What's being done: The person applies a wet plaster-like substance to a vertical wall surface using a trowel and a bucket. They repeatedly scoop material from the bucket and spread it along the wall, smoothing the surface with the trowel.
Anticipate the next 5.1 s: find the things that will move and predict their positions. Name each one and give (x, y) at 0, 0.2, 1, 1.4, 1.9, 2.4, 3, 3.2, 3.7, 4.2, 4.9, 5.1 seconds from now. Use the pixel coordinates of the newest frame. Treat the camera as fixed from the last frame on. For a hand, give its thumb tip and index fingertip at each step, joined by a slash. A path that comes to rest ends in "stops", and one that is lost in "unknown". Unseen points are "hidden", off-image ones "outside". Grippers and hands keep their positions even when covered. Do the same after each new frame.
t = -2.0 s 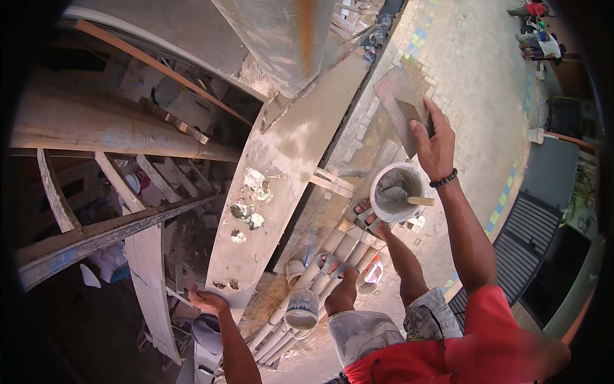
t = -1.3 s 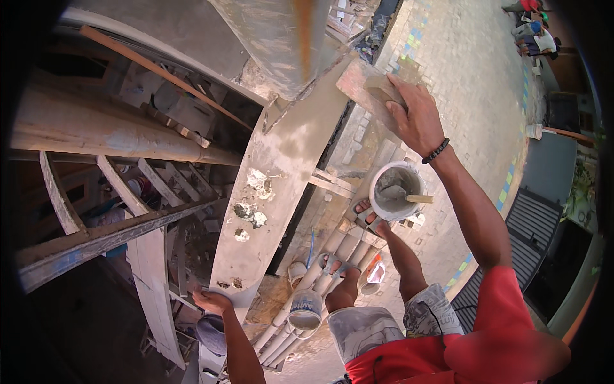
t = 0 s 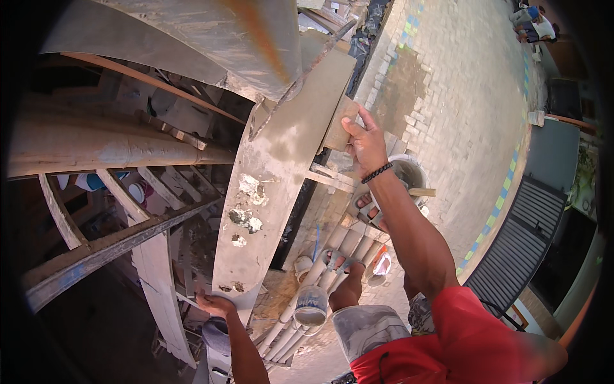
rectangular plastering float with wooden handle: (340, 123) (355, 135) (360, 80) (349, 96) (339, 165) (339, 123) (328, 170) (381, 143) (330, 124) (332, 118) (338, 125) (332, 171)
right hand: (348, 119)/(354, 107) (361, 130)/(367, 116) (381, 86)/(380, 59) (376, 110)/(369, 79) (361, 180)/(358, 145) (344, 124)/(351, 107) (339, 162)/(345, 144) (380, 155)/(392, 132) (358, 138)/(348, 106) (357, 134)/(351, 103) (341, 126)/(352, 111) (338, 162)/(348, 147)

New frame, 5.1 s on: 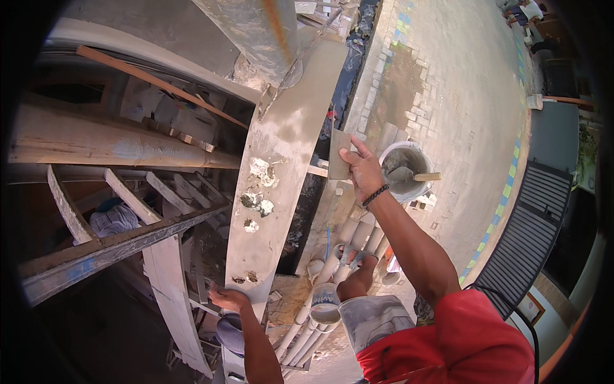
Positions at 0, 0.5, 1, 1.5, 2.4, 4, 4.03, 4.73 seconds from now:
rectangular plastering float with wooden handle: (338, 155) (322, 156) (342, 84) (377, 112) (325, 122) (344, 136) (347, 116) (336, 96)
right hand: (342, 144)/(350, 132) (330, 151)/(337, 135) (348, 95)/(355, 70) (382, 121)/(390, 97) (357, 122)/(339, 97) (349, 134)/(353, 117) (353, 124)/(358, 106) (348, 105)/(350, 89)

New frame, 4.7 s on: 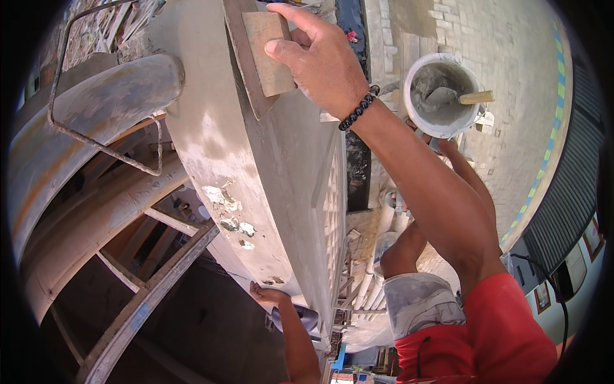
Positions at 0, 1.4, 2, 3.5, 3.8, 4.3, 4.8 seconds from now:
rectangular plastering float with wooden handle: (259, 53) outside (266, 30) (448, 109) (452, 118) (446, 117) (447, 113)
left hand: (255, 289)/(253, 280) (265, 283)/(260, 276) (266, 283)/(259, 276) (253, 292)/(249, 285) (252, 290)/(249, 284) (252, 290)/(248, 283) (256, 292)/(253, 284)
right hand: (282, 58)/(281, 27) outside (290, 20)/outside (454, 103)/(458, 106) (456, 109)/(460, 111) (449, 115)/(448, 112) (461, 100)/(437, 97)

